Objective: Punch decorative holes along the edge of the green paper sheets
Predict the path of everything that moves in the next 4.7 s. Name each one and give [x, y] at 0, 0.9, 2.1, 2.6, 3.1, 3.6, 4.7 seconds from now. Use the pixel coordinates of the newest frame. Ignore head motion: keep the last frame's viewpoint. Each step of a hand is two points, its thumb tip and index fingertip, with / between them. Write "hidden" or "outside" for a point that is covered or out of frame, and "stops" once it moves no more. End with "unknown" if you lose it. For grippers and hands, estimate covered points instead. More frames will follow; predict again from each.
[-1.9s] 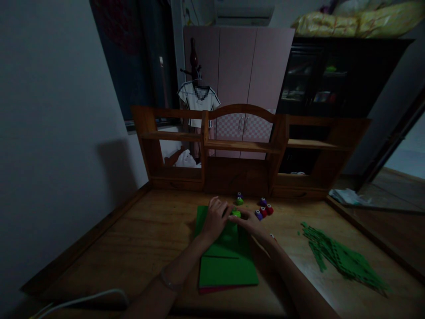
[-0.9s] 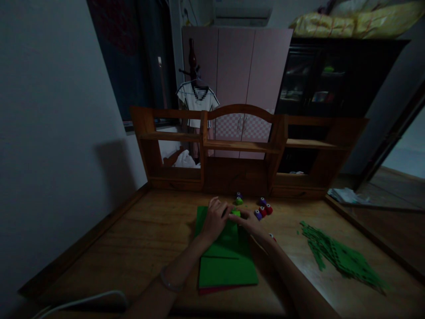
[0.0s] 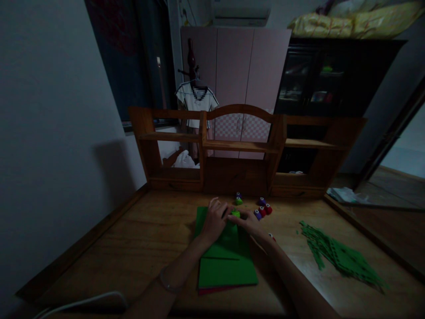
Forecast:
green craft punch: [236, 214] [236, 215] [254, 208] [262, 204] [253, 206] [245, 211] [244, 211]
right hand: [231, 217]/[229, 217] [231, 217]/[232, 220] [256, 197]/[254, 205] [267, 196]/[264, 211] [254, 198]/[245, 201] [243, 202]/[239, 207] [243, 203]/[238, 206]

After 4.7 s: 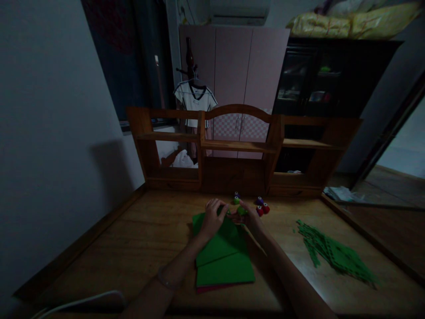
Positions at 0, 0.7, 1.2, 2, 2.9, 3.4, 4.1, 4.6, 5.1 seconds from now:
green craft punch: [242, 211] [241, 211] [252, 204] [238, 205] hidden hidden hidden hidden hidden
left hand: [227, 206]/[227, 209] [224, 205]/[222, 211] [223, 204]/[222, 211] [220, 201]/[222, 208] [221, 202]/[221, 210] [220, 202]/[219, 210] stops
right hand: [241, 203]/[236, 206] [240, 202]/[236, 207] [254, 197]/[252, 208] [236, 208]/[238, 196] [237, 212]/[231, 205] [233, 219]/[228, 215] [235, 208]/[237, 207] [232, 214]/[232, 208] [229, 217]/[230, 210]

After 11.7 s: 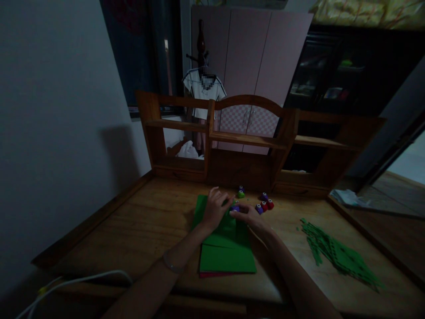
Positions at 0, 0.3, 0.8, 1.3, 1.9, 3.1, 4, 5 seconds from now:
purple craft punch: [236, 208] [235, 209] [236, 208] [238, 206] [245, 202] [244, 205] [243, 210] [239, 214]
right hand: [233, 214]/[231, 210] [232, 214]/[231, 209] [234, 212]/[231, 208] [235, 207]/[232, 205] [247, 193]/[240, 197] [243, 196]/[240, 198] [240, 199]/[238, 203] [237, 203]/[238, 211]

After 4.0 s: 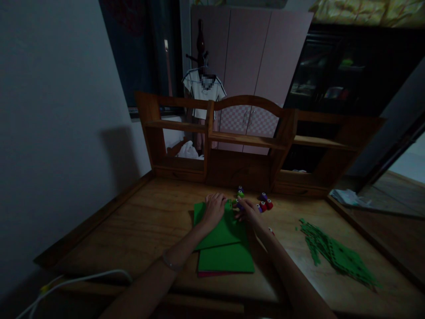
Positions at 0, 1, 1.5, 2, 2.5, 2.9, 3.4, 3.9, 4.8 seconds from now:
purple craft punch: [242, 210] [238, 215] [237, 215] [237, 214] [237, 214] [237, 213] [234, 207] stops
right hand: [239, 199]/[237, 204] [236, 203]/[237, 212] [235, 204]/[235, 213] [234, 204]/[236, 213] [234, 203]/[235, 212] [234, 204]/[234, 210] [230, 209]/[232, 212] stops

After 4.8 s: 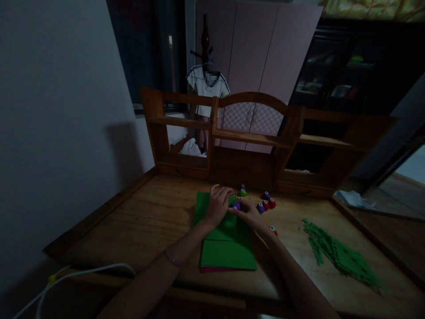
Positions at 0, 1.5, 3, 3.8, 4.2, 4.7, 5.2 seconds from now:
purple craft punch: [236, 206] [238, 207] [255, 197] stops
right hand: [232, 210]/[234, 209] [235, 210]/[236, 211] [263, 190]/[250, 201] [264, 189]/[254, 197] stops

